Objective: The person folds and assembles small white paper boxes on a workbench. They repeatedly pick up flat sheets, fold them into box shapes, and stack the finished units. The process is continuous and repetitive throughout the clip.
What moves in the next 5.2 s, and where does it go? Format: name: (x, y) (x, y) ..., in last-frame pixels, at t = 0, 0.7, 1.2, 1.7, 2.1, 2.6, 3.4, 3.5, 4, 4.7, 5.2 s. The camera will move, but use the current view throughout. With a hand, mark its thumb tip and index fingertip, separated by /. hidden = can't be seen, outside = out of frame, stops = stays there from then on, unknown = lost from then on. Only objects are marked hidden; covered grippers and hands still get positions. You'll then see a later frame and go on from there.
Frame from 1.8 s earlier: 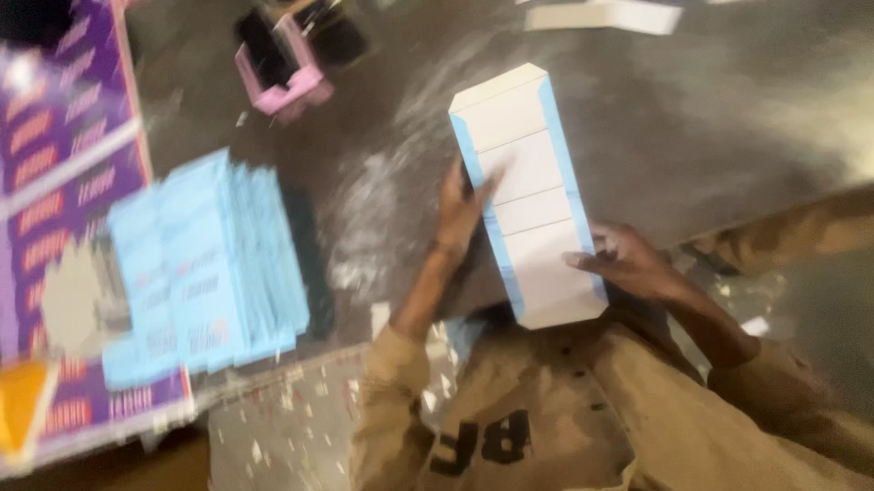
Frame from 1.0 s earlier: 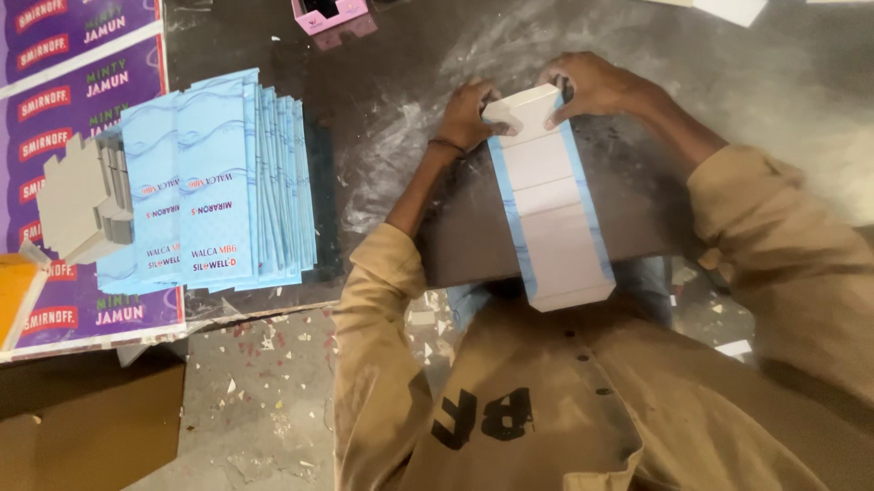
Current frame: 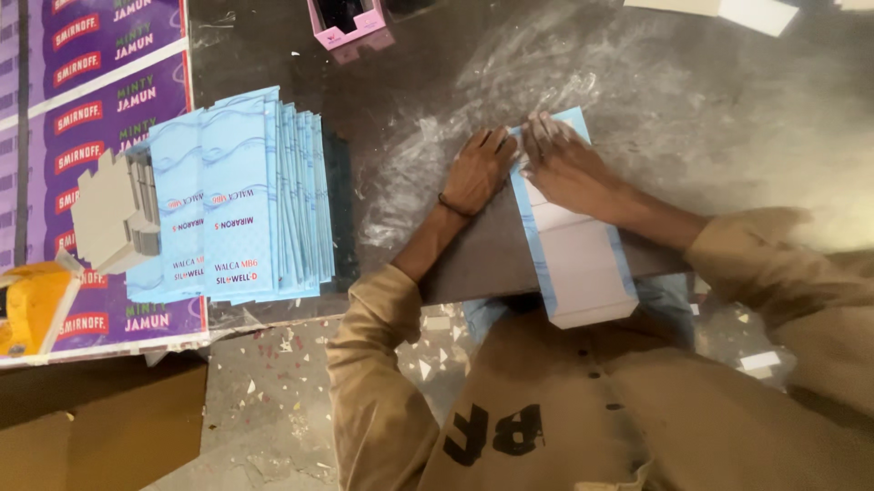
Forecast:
white card with blue paper edges: (572, 224) (558, 216) (561, 220) (627, 173) (576, 195) (570, 207) stops
left hand: (513, 154)/(512, 138) (510, 147)/(505, 123) (497, 147)/(493, 117) (516, 249)/(508, 239) (549, 153)/(516, 100) (536, 147)/(524, 118) (539, 152)/(527, 126) (537, 152)/(528, 126) (526, 148)/(535, 129) (534, 157)/(533, 120) (536, 172)/(510, 124)
right hand: (525, 167)/(528, 120) (583, 140)/(610, 94) (665, 272)/(638, 284) (700, 165)/(717, 156) (592, 130)/(593, 104) (576, 145)/(571, 106) (600, 118)/(587, 105) (605, 121)/(588, 108) (584, 153)/(580, 118) (563, 160)/(572, 109) (606, 176)/(630, 126)

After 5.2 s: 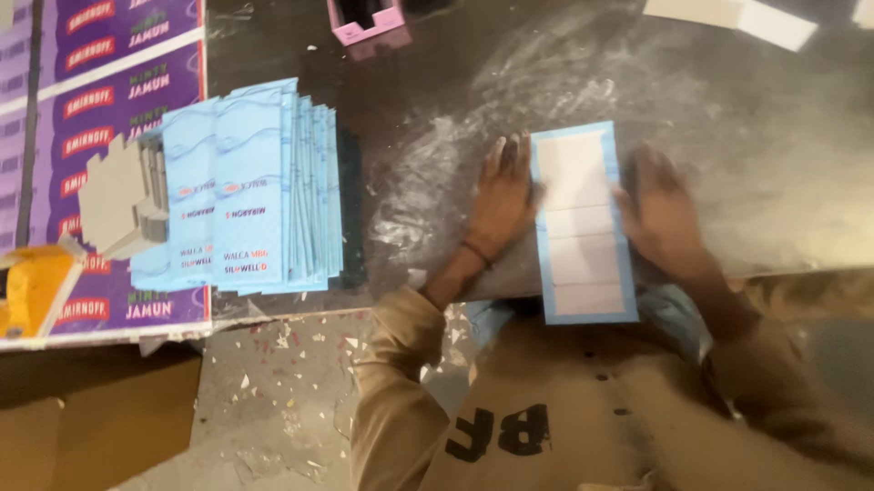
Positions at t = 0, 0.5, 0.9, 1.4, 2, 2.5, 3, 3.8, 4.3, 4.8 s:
white card with blue paper edges: (582, 222) (564, 223) (440, 203) (246, 186) (253, 169) (249, 174) (255, 165) (280, 168) (270, 175) (264, 185)
left hand: (543, 184)/(520, 135) (572, 285)/(602, 256) (395, 242)/(395, 217) (273, 275)/(251, 236) (303, 238)/(208, 195) (306, 241)/(214, 218) (305, 198)/(204, 179) (310, 144)/(220, 102) (299, 126)/(226, 99) (282, 139)/(221, 115)
right hand: (613, 190)/(638, 143) (626, 260)/(636, 224) (573, 273)/(553, 246) (560, 283)/(544, 255) (559, 289)/(543, 257) (556, 287)/(539, 254) (561, 287)/(542, 256) (563, 282)/(552, 254) (567, 284)/(553, 253) (551, 293)/(530, 253)

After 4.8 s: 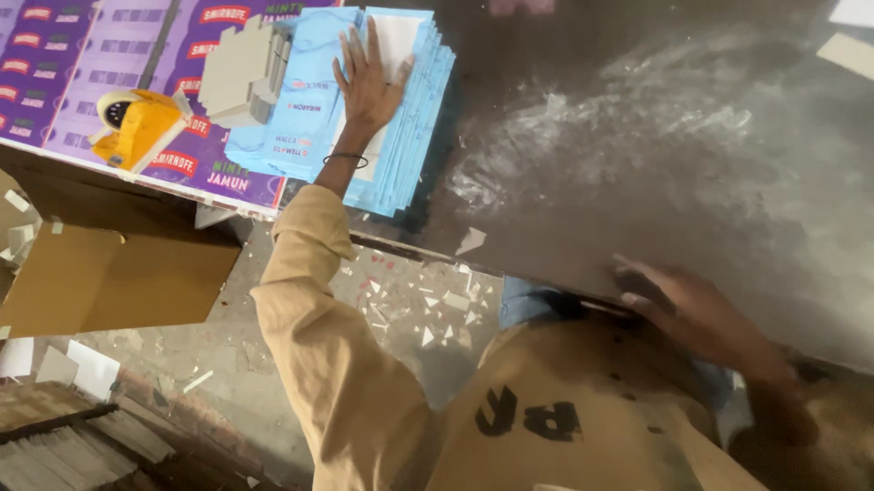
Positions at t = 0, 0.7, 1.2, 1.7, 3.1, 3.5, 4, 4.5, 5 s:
stack of blue-edged cards: (391, 115) (374, 106) (385, 117) (466, 174) (721, 216) (713, 218) (692, 220) (727, 210) (721, 206)
left hand: (411, 57)/(367, 12) (352, 172)/(343, 177) (370, 185)/(337, 188) (425, 244)/(390, 230) (606, 235)/(592, 178) (609, 236)/(597, 185) (601, 223)/(593, 195) (677, 246)/(671, 163) (705, 216)/(655, 186)
right hand: (622, 294)/(612, 251) (394, 37)/(406, 25) (423, 65)/(449, 42) (547, 170)/(537, 107) (661, 253)/(731, 152) (671, 251)/(722, 178) (736, 256)/(780, 207) (698, 240)/(758, 205) (714, 232)/(799, 204)

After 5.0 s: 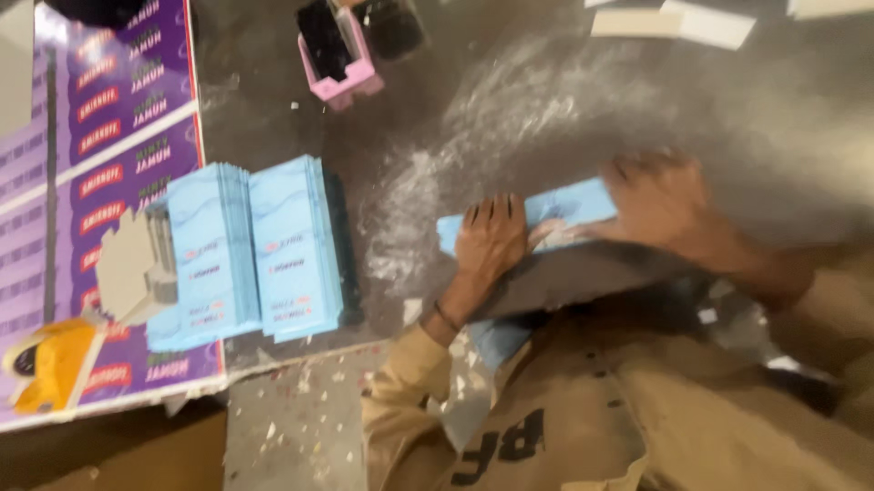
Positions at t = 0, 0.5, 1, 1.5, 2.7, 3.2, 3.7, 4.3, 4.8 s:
stack of blue-edged cards: (563, 213) (553, 222) (566, 231) (589, 258) (565, 254) (562, 229) (556, 226) (555, 201) (569, 196)
left hand: (557, 225)/(510, 218) (503, 217)/(461, 206) (491, 187)/(470, 213) (497, 246)/(497, 238) (485, 273)/(484, 265) (475, 277)/(441, 250) (487, 261)/(454, 229) (541, 239)/(516, 209) (549, 251)/(519, 214)
right hand: (568, 236)/(614, 186) (566, 192)/(611, 179) (554, 174)/(581, 154) (532, 274)/(529, 203) (584, 196)/(596, 146) (634, 209)/(631, 175) (616, 235)/(623, 196) (571, 216)/(591, 143) (597, 210)/(606, 163)

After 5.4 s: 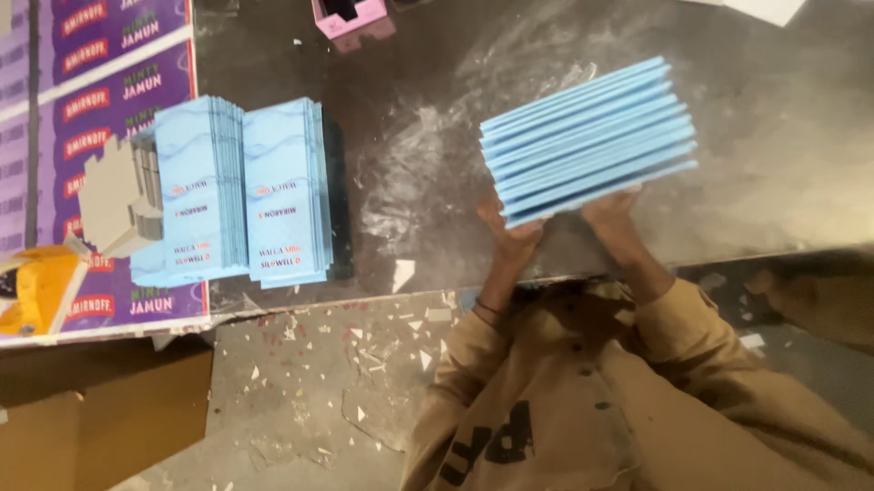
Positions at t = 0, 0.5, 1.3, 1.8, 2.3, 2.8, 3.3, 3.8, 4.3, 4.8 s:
stack of blue-edged cards: (587, 142) (599, 95) (502, 235) (488, 233) (500, 242) (498, 236) (430, 149) (176, 43) (234, 14) outside
left hand: (535, 207)/(500, 185) (538, 181)/(511, 167) (469, 268)/(414, 238) (412, 271)/(389, 209) (439, 253)/(399, 231) (437, 269)/(418, 246) (363, 237)/(338, 220) (176, 28)/(191, 34) (227, 25)/(240, 52) (207, 8)/(197, 44)
right hand: (596, 174)/(599, 130) (606, 169)/(603, 122) (567, 249)/(603, 173) (559, 276)/(577, 200) (555, 259)/(576, 216) (557, 249)/(567, 194) (627, 84)/(612, 44) (519, 250)/(528, 210) stops

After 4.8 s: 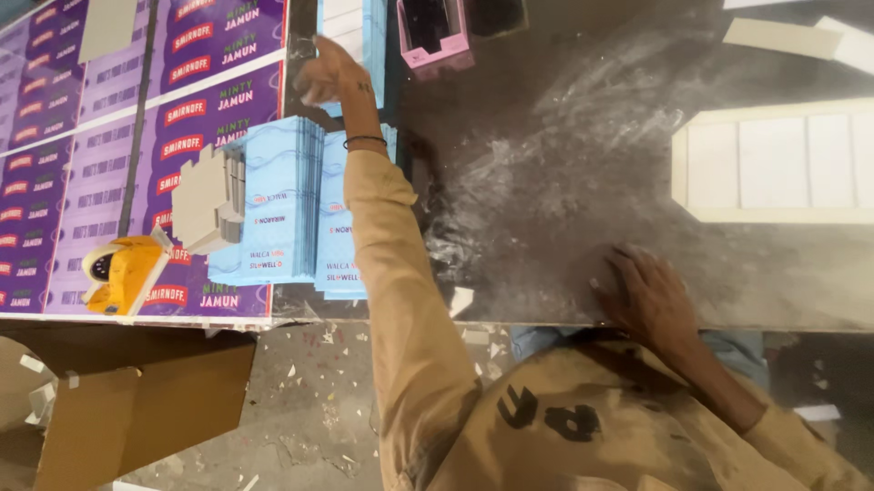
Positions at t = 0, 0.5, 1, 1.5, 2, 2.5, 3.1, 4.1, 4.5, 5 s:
white card with blue paper edges: (808, 164) (808, 164) (791, 192) (714, 274) (678, 254) (637, 231) (632, 240) (650, 250) (652, 245) (660, 247)
left hand: (324, 37)/(308, 67) (610, 192)/(604, 146) (709, 211)/(717, 184) (652, 312)/(644, 286) (623, 263)/(618, 211) (591, 229)/(596, 192) (588, 234)/(588, 198) (553, 260)/(548, 225) (556, 257)/(546, 223) (569, 261)/(557, 228)
right hand: (597, 290)/(612, 253) (702, 238)/(719, 204) (791, 234)/(815, 222) (862, 331)/(872, 329) (772, 255)/(775, 243) (712, 206)/(716, 167) (687, 218)/(691, 181) (600, 267)/(617, 216) (655, 227)/(695, 182) (829, 290)/(816, 279)

